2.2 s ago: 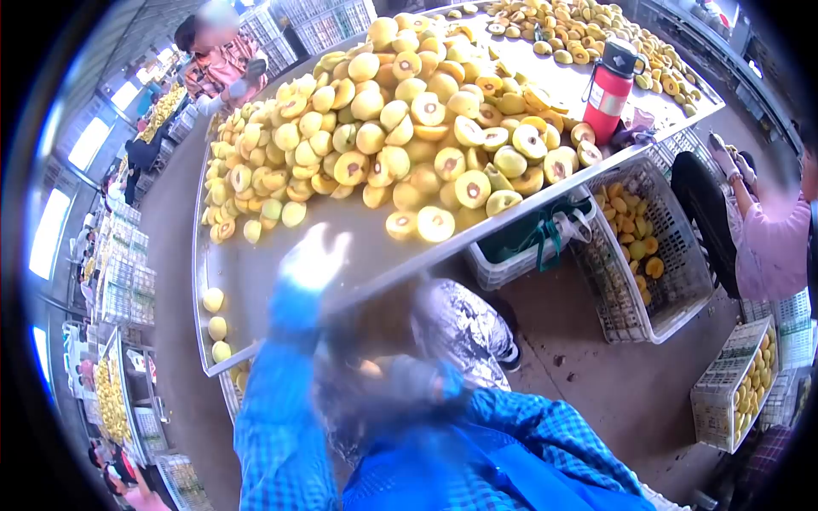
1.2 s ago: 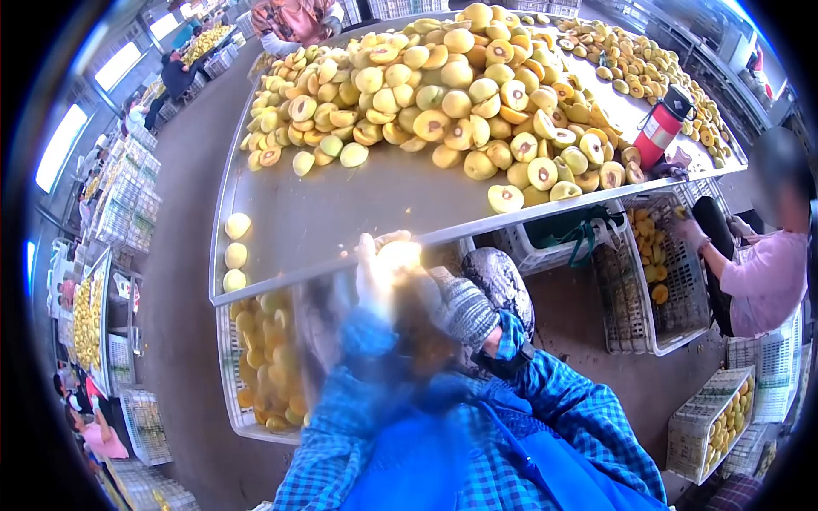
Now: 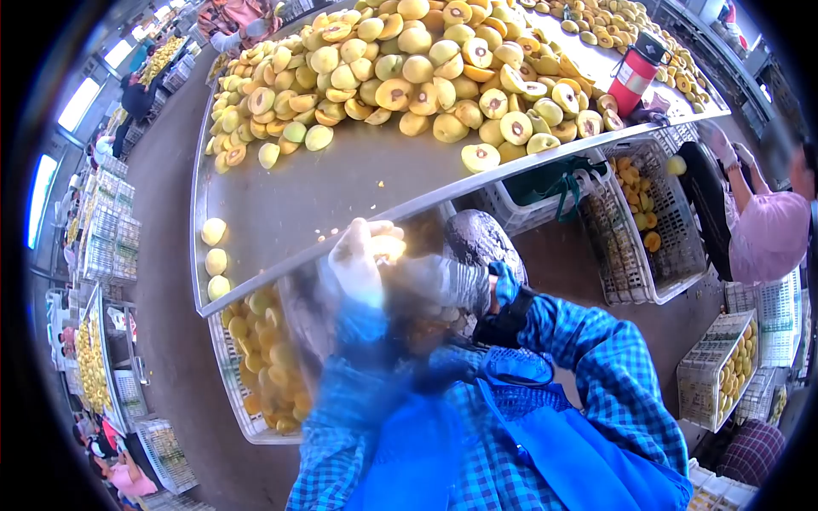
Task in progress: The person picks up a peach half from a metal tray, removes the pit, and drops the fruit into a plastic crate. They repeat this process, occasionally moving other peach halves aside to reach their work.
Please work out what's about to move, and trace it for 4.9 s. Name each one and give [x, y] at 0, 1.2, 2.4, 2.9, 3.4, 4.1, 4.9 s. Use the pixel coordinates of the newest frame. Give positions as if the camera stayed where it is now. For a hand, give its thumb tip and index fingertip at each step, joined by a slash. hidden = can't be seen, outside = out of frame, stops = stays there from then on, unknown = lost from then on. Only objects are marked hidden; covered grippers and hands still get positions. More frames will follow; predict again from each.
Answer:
pitting knife with wooden handle: [401, 264] hidden [368, 261] [385, 266] [402, 230] [402, 259] [405, 259]
yellow peach half: [378, 115] [388, 102] [355, 249] [367, 253] [368, 247] [385, 256] [389, 254]
left hand: [356, 221]/[386, 232] [404, 97]/[376, 93] [301, 239]/[336, 230] [332, 231]/[362, 236] [328, 235]/[358, 223] [366, 247]/[374, 234] [381, 235]/[383, 229]
right hand: [403, 289]/[388, 284] [431, 250]/[435, 269] [388, 280]/[366, 261] [404, 280]/[378, 256] [411, 244]/[399, 226] [409, 290]/[397, 272] [409, 296]/[400, 272]

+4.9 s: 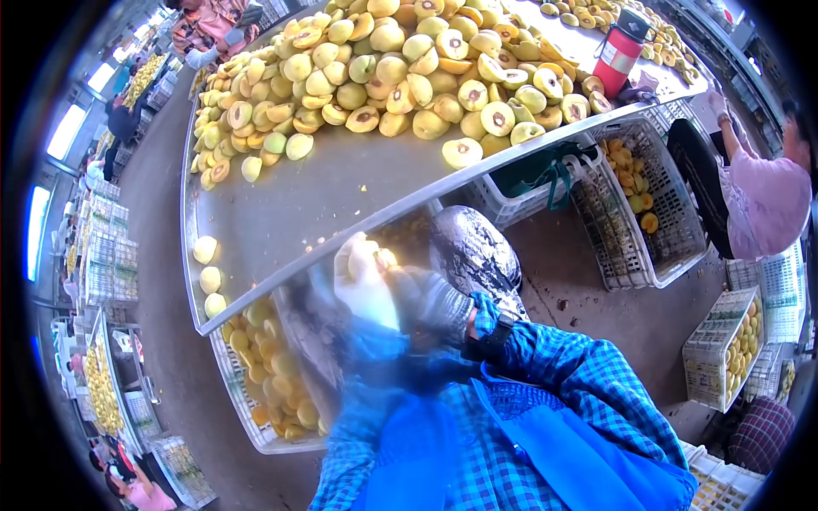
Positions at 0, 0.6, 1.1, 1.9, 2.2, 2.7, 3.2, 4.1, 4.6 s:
pitting knife with wooden handle: [390, 266] [400, 271] [400, 270] [404, 298] [387, 311] [386, 300] [375, 301] [384, 288] [382, 286]
yellow peach half: [376, 261] [369, 256] [400, 254] [406, 276] [372, 283] [361, 292] [359, 308] [377, 305] [240, 413]
left hand: [362, 245]/[364, 238] [372, 239]/[368, 238] [390, 233]/[394, 230] [386, 256]/[410, 241] [336, 265]/[360, 250] [328, 283]/[351, 269] [330, 294]/[354, 281] [359, 296]/[362, 293] [236, 401]/[231, 406]
right hand: [397, 303]/[386, 279] [396, 301]/[387, 285] [397, 286]/[394, 297] [416, 314]/[400, 313] [390, 321]/[388, 312] [380, 326]/[383, 300] [376, 313]/[366, 301] [375, 308]/[365, 293] [373, 320]/[368, 302]

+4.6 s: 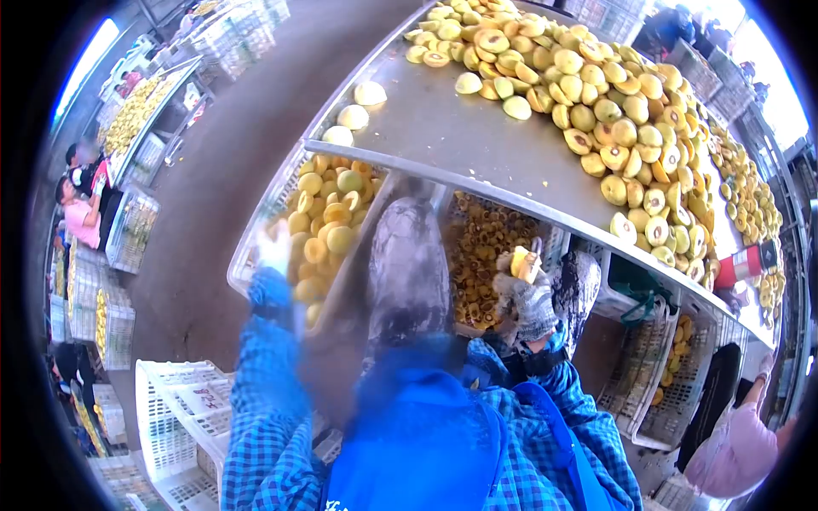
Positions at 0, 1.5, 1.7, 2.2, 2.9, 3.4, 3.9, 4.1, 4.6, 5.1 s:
pitting knife with wooden handle: [533, 259] [548, 276] [545, 279] [543, 282] [542, 284] [551, 284] [537, 277] [543, 268] [591, 261] [609, 250]
small cut piece of peach: [521, 263] [596, 302] hidden hidden hidden [576, 287] hidden hidden hidden hidden
yellow peach half: [615, 157] [615, 157] [615, 157] [615, 157] [615, 157] [615, 157] [615, 157] [615, 157] [620, 166] [581, 239]
left hand: [285, 221]/[270, 221] [586, 301]/[598, 279] [675, 438]/[683, 418] [697, 463]/[686, 438] [662, 459]/[661, 456] [565, 281]/[576, 241] [531, 200]/[531, 166] [606, 176]/[599, 146] [607, 176]/[625, 156] [576, 231]/[583, 209]
right hand: [501, 275]/[509, 260] [541, 284]/[530, 269] [522, 293]/[525, 261] [520, 296]/[521, 265] [519, 300]/[522, 271] [532, 285]/[540, 269] [523, 281]/[525, 270] [543, 276]/[531, 275] [594, 264]/[605, 257] [590, 248]/[585, 232]

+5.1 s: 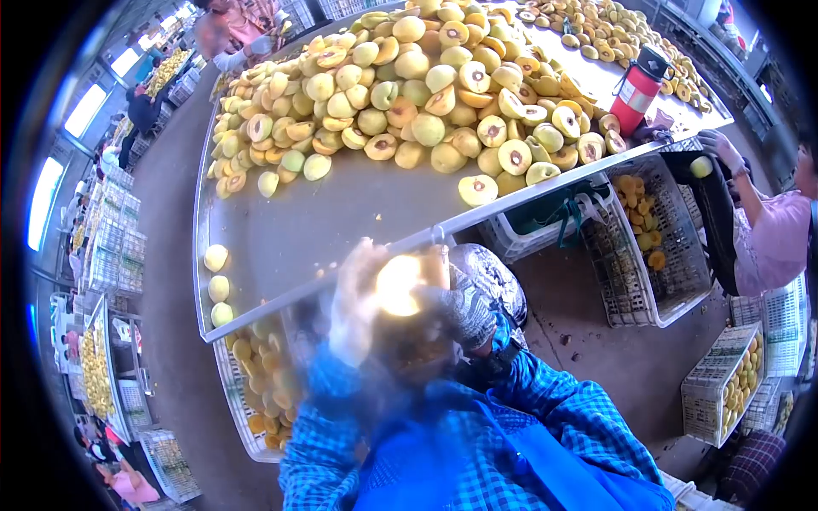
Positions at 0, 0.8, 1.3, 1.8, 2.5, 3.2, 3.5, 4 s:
pitting knife with wooden handle: [438, 266] [392, 324] [397, 319] [403, 326] [394, 342] [413, 324] [414, 319] [414, 303]
yellow peach half: [400, 285] [363, 311] [380, 310] [386, 310] [393, 321] hidden hidden hidden
yellow peach half: [381, 146] [381, 146] [381, 146] [381, 146] [381, 146] [401, 148] [410, 149] [355, 264]
left hand: [383, 290]/[383, 253] [355, 301]/[366, 292] [343, 305]/[361, 288] [356, 302]/[375, 291] [355, 301]/[389, 289] [414, 152]/[429, 120] [415, 145]/[417, 124] [314, 246]/[350, 230]
right hand: [409, 291]/[405, 268] [380, 349]/[374, 320] [402, 356]/[397, 330] [398, 348]/[396, 337] [423, 377]/[398, 355] [406, 330]/[405, 341] [415, 315]/[423, 318] [415, 322]/[405, 307]

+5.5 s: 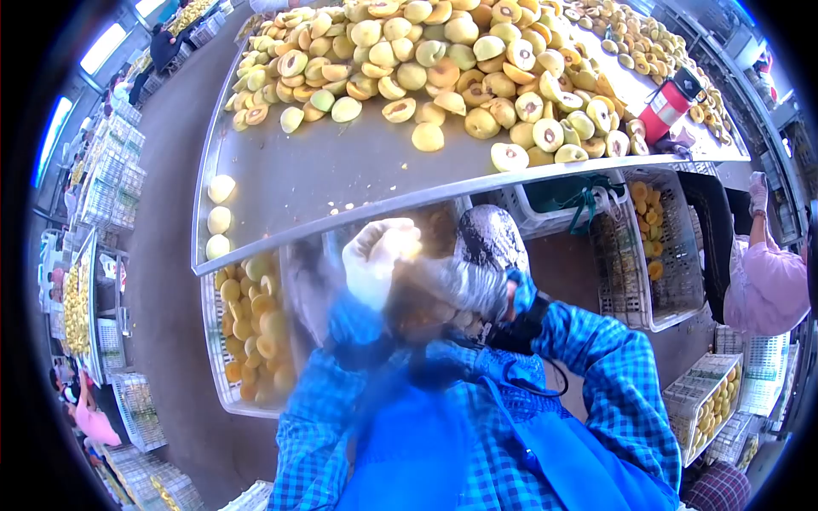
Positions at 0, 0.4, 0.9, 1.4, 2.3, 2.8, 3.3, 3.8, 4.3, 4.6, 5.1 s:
pitting knife with wooden handle: [414, 261] [426, 279] [459, 294] [403, 300] [390, 314] [387, 311] [373, 316] [399, 281] [462, 229] [456, 218] [399, 224]
yellow peach half: [404, 245] [399, 260] [394, 284] [255, 368] hidden hidden hidden hidden hidden hidden hidden
yellow peach half: [399, 110] [399, 110] [399, 110] [399, 110] [399, 110] [399, 110] [399, 110] [399, 110] [414, 114] [378, 118] [370, 212]
left hand: [393, 233]/[405, 228] [408, 251]/[412, 240] [388, 242]/[404, 240] [246, 357]/[249, 353] [236, 372]/[218, 366] [274, 345]/[264, 321] [255, 380]/[227, 365] [360, 121]/[340, 117] [422, 111]/[404, 99] [365, 97]/[390, 101] [326, 190]/[379, 188]
right hand: [433, 271]/[420, 295] [431, 302]/[417, 280] [425, 318]/[430, 307] [404, 288]/[410, 309] [387, 331]/[379, 321] [392, 330]/[379, 321] [378, 325]/[360, 315] [401, 291]/[397, 296] [467, 254]/[456, 229] [468, 240]/[454, 216] [408, 246]/[398, 232]

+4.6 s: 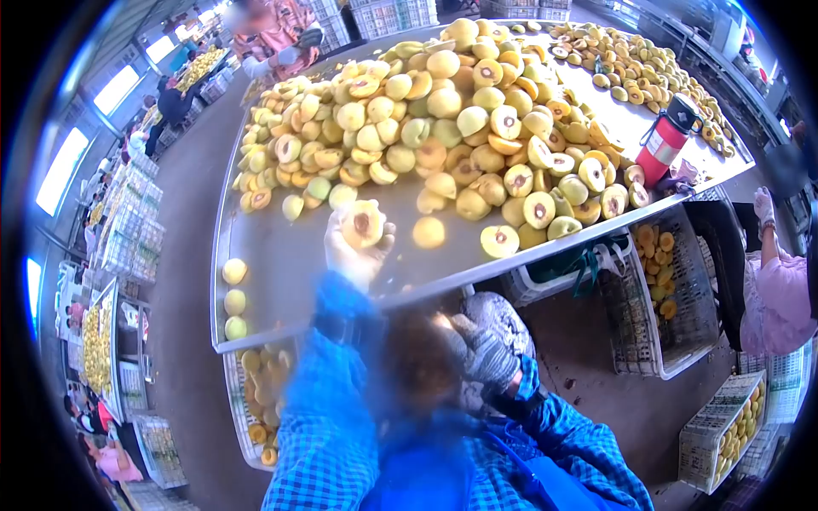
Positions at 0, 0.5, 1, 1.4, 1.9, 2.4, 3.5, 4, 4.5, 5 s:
pitting knife with wooden handle: [442, 322] [389, 333] [390, 332] [395, 336] [396, 363] [384, 377] [430, 340] [382, 341] [393, 355] [407, 363]
yellow peach half: [363, 225] [363, 319] [367, 325] [376, 327] [383, 347] [386, 357] hidden hidden hidden hidden
yellow peach half: [428, 233] [428, 233] [428, 233] [428, 233] [428, 233] [428, 233] [365, 265] [366, 327] [376, 342] [389, 353]
left hand: [346, 208]/[372, 206] [320, 304]/[370, 297] [337, 316]/[370, 315] [347, 317]/[369, 318] [365, 333]/[384, 334] [347, 337]/[381, 337] [343, 246]/[371, 249] [332, 318]/[367, 316] [372, 340]/[382, 344] [402, 356]/[405, 357]
right hand: [454, 341]/[440, 321] [397, 353]/[389, 339] [399, 355]/[385, 336] [412, 358]/[400, 335] [399, 372]/[395, 381] [398, 396]/[390, 404] [435, 359]/[424, 345] [398, 365]/[380, 344] [404, 372]/[398, 358] [426, 376]/[409, 365]

